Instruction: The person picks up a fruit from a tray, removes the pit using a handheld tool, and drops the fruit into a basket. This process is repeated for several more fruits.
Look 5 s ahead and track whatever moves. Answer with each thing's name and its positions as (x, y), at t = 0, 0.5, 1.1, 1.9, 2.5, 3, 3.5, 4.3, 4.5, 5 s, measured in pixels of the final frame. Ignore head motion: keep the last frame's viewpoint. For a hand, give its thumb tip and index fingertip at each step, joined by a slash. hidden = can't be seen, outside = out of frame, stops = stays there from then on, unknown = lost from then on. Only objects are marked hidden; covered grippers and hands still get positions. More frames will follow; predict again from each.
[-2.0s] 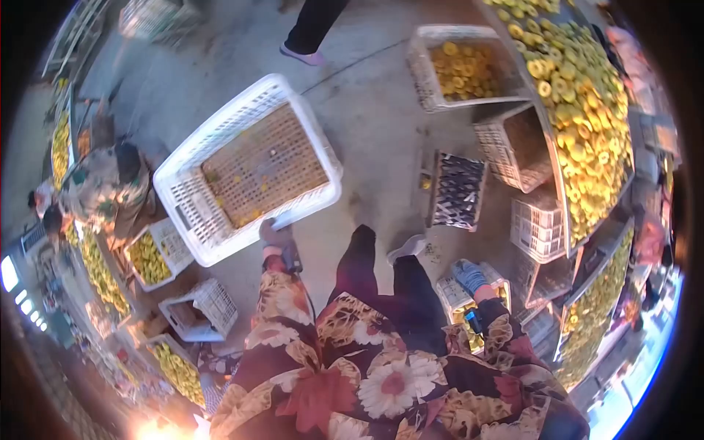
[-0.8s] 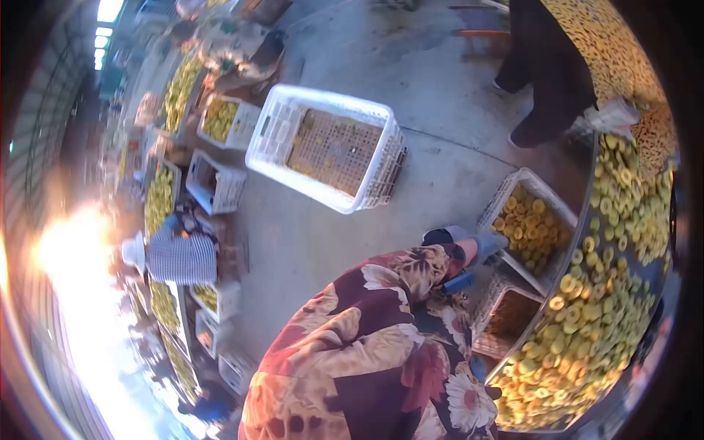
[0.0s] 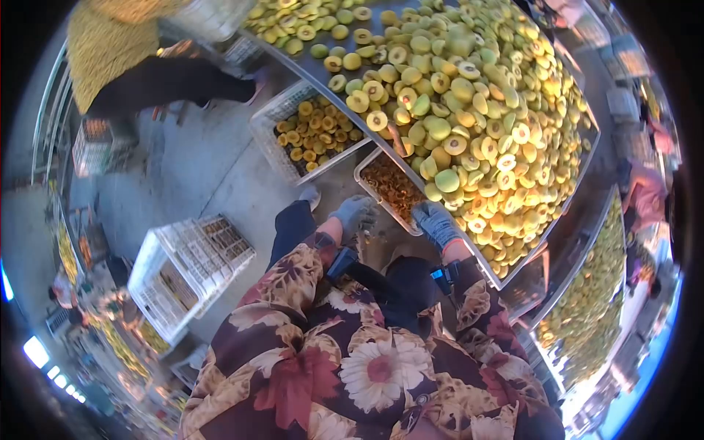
metal pitting tool: hidden hidden (393, 156) (395, 232) (358, 192) (377, 205) (383, 205) (381, 214) (383, 214) (394, 222)
yellow peach half: (377, 121) (377, 121) (376, 130) (370, 241) (326, 199) (367, 205) (379, 208) (382, 213) (385, 210) (399, 207)
left hand: (370, 198)/(373, 201) (374, 128)/(371, 111) (374, 128)/(373, 120) (375, 223)/(387, 221) (332, 171)/(341, 181) (368, 187)/(381, 187) (377, 184)/(389, 193) (385, 185)/(393, 199) (388, 184)/(396, 196) (397, 180)/(412, 191)
right hand: (412, 215)/(417, 209) (392, 138)/(396, 135) (386, 167)/(396, 154) (387, 237)/(395, 229) (355, 206)/(357, 193) (373, 210)/(382, 205) (378, 214)/(390, 206) (372, 222)/(374, 215) (376, 221)/(376, 214) (389, 230)/(388, 225)

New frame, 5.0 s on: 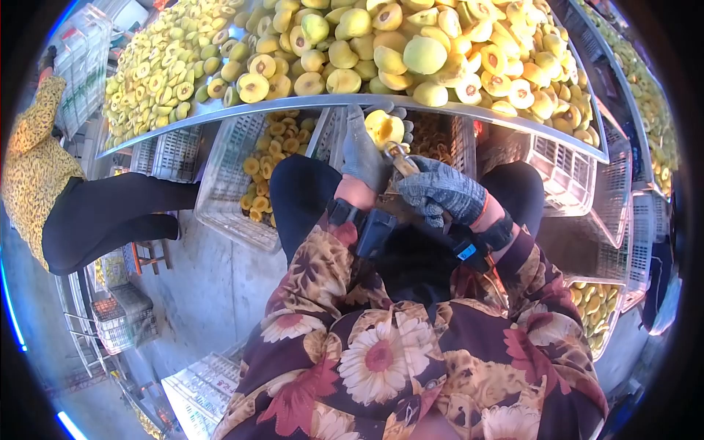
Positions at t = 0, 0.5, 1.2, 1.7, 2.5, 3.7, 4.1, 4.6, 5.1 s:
metal pitting tool: (401, 162) (411, 149) (403, 172) (392, 118) (360, 160) (366, 173) (361, 177) (378, 159) (385, 159)
yellow peach half: hidden hidden hidden (297, 45) (325, 150) (352, 151) (355, 152) (375, 133) (378, 122)
left hand: (352, 104)/(392, 106) (350, 105)/(384, 105) (265, 66)/(251, 66) (307, 48)/(295, 48) (301, 138)/(329, 122) (327, 118)/(361, 136) (339, 116)/(368, 137) (345, 101)/(381, 112) (344, 97)/(373, 101)
right hand: (405, 182)/(400, 178) (410, 174)/(411, 147) (404, 185)/(411, 170) (382, 126)/(382, 111) (359, 179)/(369, 151) (365, 192)/(368, 169) (356, 197)/(359, 196) (390, 175)/(378, 181) (390, 177)/(387, 175)

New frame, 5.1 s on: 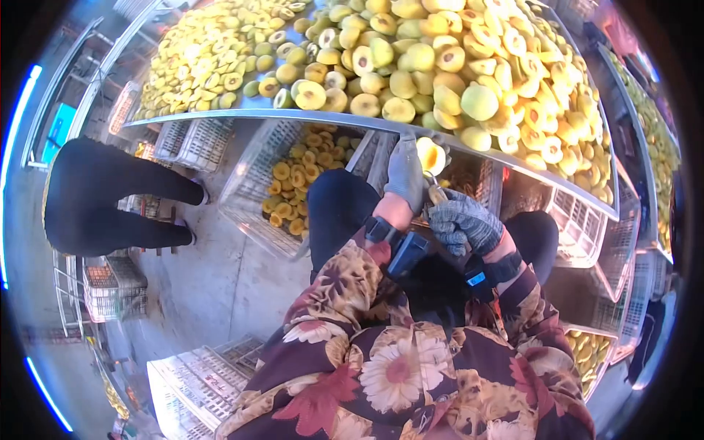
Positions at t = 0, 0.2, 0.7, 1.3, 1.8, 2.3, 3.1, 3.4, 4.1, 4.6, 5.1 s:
metal pitting tool: (436, 191) (455, 178) (441, 210) (451, 155) (442, 151) (435, 187) (475, 168) (476, 173) (448, 182) (397, 113) (440, 121)
yellow peach half: (430, 156) (390, 141) hidden hidden hidden hidden hidden hidden hidden hidden hidden
yellow-green peach half: hidden hidden hidden (403, 67) (407, 158) (411, 170) (374, 99) (365, 87) (353, 92) stops
yellow peach half: hidden hidden hidden hidden hidden hidden hidden hidden (342, 30) (369, 87) (412, 130)
left hand: (405, 126)/(428, 136) (368, 118)/(383, 118) (304, 92)/(292, 85) (395, 80)/(394, 57) (408, 153)/(407, 130) (418, 164)/(413, 143) (376, 96)/(367, 78) (359, 76)/(352, 65) (334, 16)/(339, 20) (343, 72)/(375, 67) (382, 111)/(416, 115)
right hand: (439, 208)/(434, 207) (449, 195)/(453, 182) (438, 219)/(446, 207) (442, 163)/(450, 152) (423, 161)/(424, 146) (427, 200)/(438, 185) (464, 181)/(474, 168) (468, 188)/(478, 178) (441, 189)/(450, 178) (396, 127)/(406, 112) (428, 127)/(421, 128)

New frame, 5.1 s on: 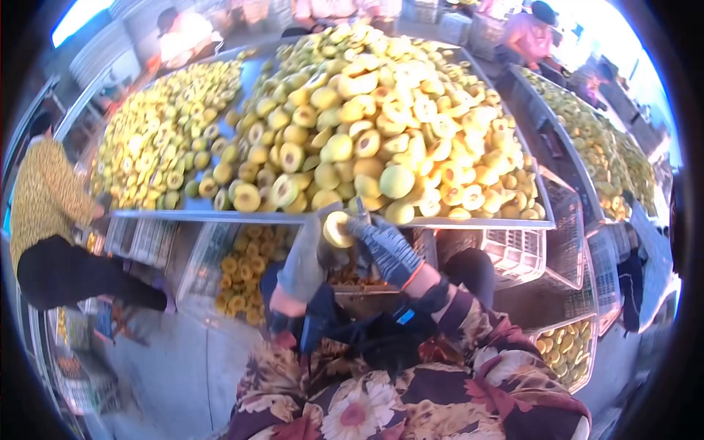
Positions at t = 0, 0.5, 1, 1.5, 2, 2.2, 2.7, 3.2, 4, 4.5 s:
metal pitting tool: (361, 214) (366, 250) (342, 248) (340, 253) (341, 260) (339, 267) (342, 260) (348, 250) (397, 258) (385, 283)
yellow peach half: (338, 229) (335, 235) (326, 243) (330, 238) (327, 247) (328, 248) (330, 243) (335, 240) hidden hidden
left hand: (310, 219)/(340, 213) (349, 235)/(333, 218) (328, 235)/(329, 224) (330, 236)/(320, 225) (312, 230)/(335, 228) (300, 222)/(340, 235) (299, 220)/(340, 227) (302, 216)/(330, 221) (232, 238)/(226, 236) (254, 163)/(240, 148)
right hand: (351, 224)/(345, 224) (360, 258)/(367, 242) (342, 263)/(347, 245) (340, 270)/(345, 247) (335, 285)/(340, 273) (337, 290)/(335, 288) (342, 278)/(345, 268) (364, 266)/(361, 246) (400, 275)/(401, 264) (382, 292)/(390, 281)

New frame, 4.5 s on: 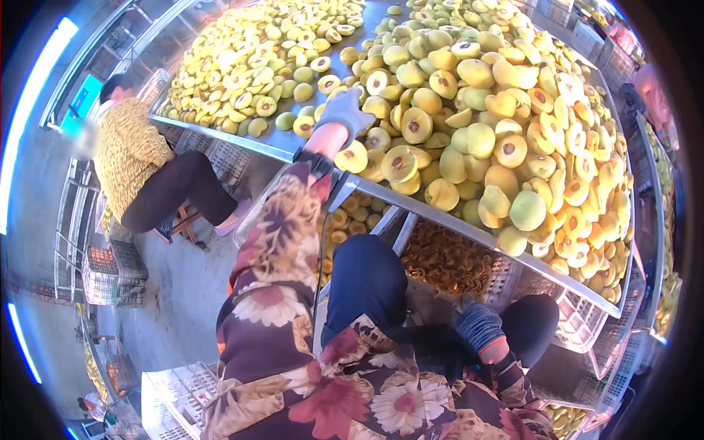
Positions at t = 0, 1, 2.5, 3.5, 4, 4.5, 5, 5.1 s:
metal pitting tool: (462, 304) (461, 270) (441, 301) (445, 293) (465, 301) (465, 276) (493, 267) (492, 272)
yellow peach half: (328, 113) (441, 252) (438, 279) (454, 266) (462, 259) (433, 240) (321, 241) (302, 233)
left hand: (369, 117)/(356, 94) (455, 265)/(452, 235) (427, 245)/(458, 265) (453, 224)/(461, 245) (446, 223)/(468, 235) (403, 212)/(430, 216) (292, 213)/(308, 218) (285, 203)/(296, 209)
right hand: (456, 312)/(467, 303) (450, 284)/(467, 263) (425, 326)/(426, 314) (450, 311)/(442, 310) (469, 318)/(457, 314) (452, 291)/(470, 265) (484, 276)/(499, 262) (482, 285)/(497, 271)

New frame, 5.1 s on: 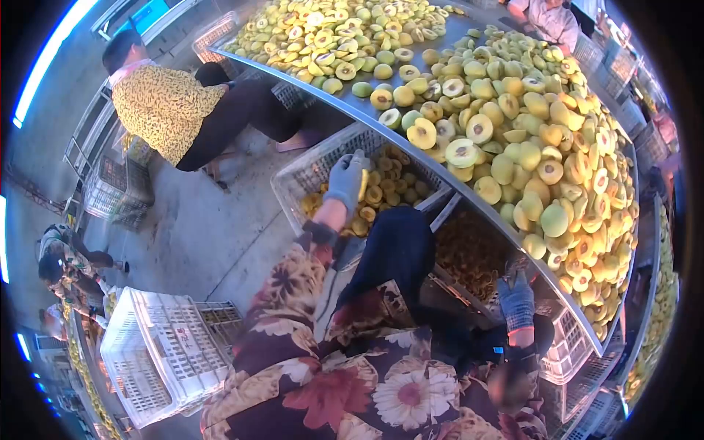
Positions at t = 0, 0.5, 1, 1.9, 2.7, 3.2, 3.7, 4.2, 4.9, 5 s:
metal pitting tool: (512, 271) (489, 289) (520, 232) (521, 278) (502, 272) (502, 277) (517, 281) (500, 284) (482, 299) (480, 299)
yellow peach half: (382, 99) (385, 98) (476, 177) (519, 253) (507, 254) (507, 255) (514, 241) hidden hidden hidden
greenish peach half: (389, 119) (389, 119) (389, 119) (389, 119) (389, 119) (389, 119) (389, 119) (389, 119) (420, 132) (412, 129)
left hand: (358, 151)/(365, 160) (390, 102)/(389, 88) (480, 164)/(490, 167) (527, 258)/(531, 242) (514, 233)/(517, 238) (510, 221)/(519, 245) (509, 202)/(527, 225) (419, 181)/(420, 176) (428, 140)/(425, 115) (420, 134)/(417, 111)
right hand: (501, 279)/(514, 272) (480, 293)/(493, 281) (507, 235)/(521, 222) (515, 287)/(527, 277) (492, 287)/(500, 270) (490, 290)/(487, 287) (517, 301)/(507, 296) (493, 296)/(505, 283) (476, 307)/(487, 299) (474, 308)/(484, 299)

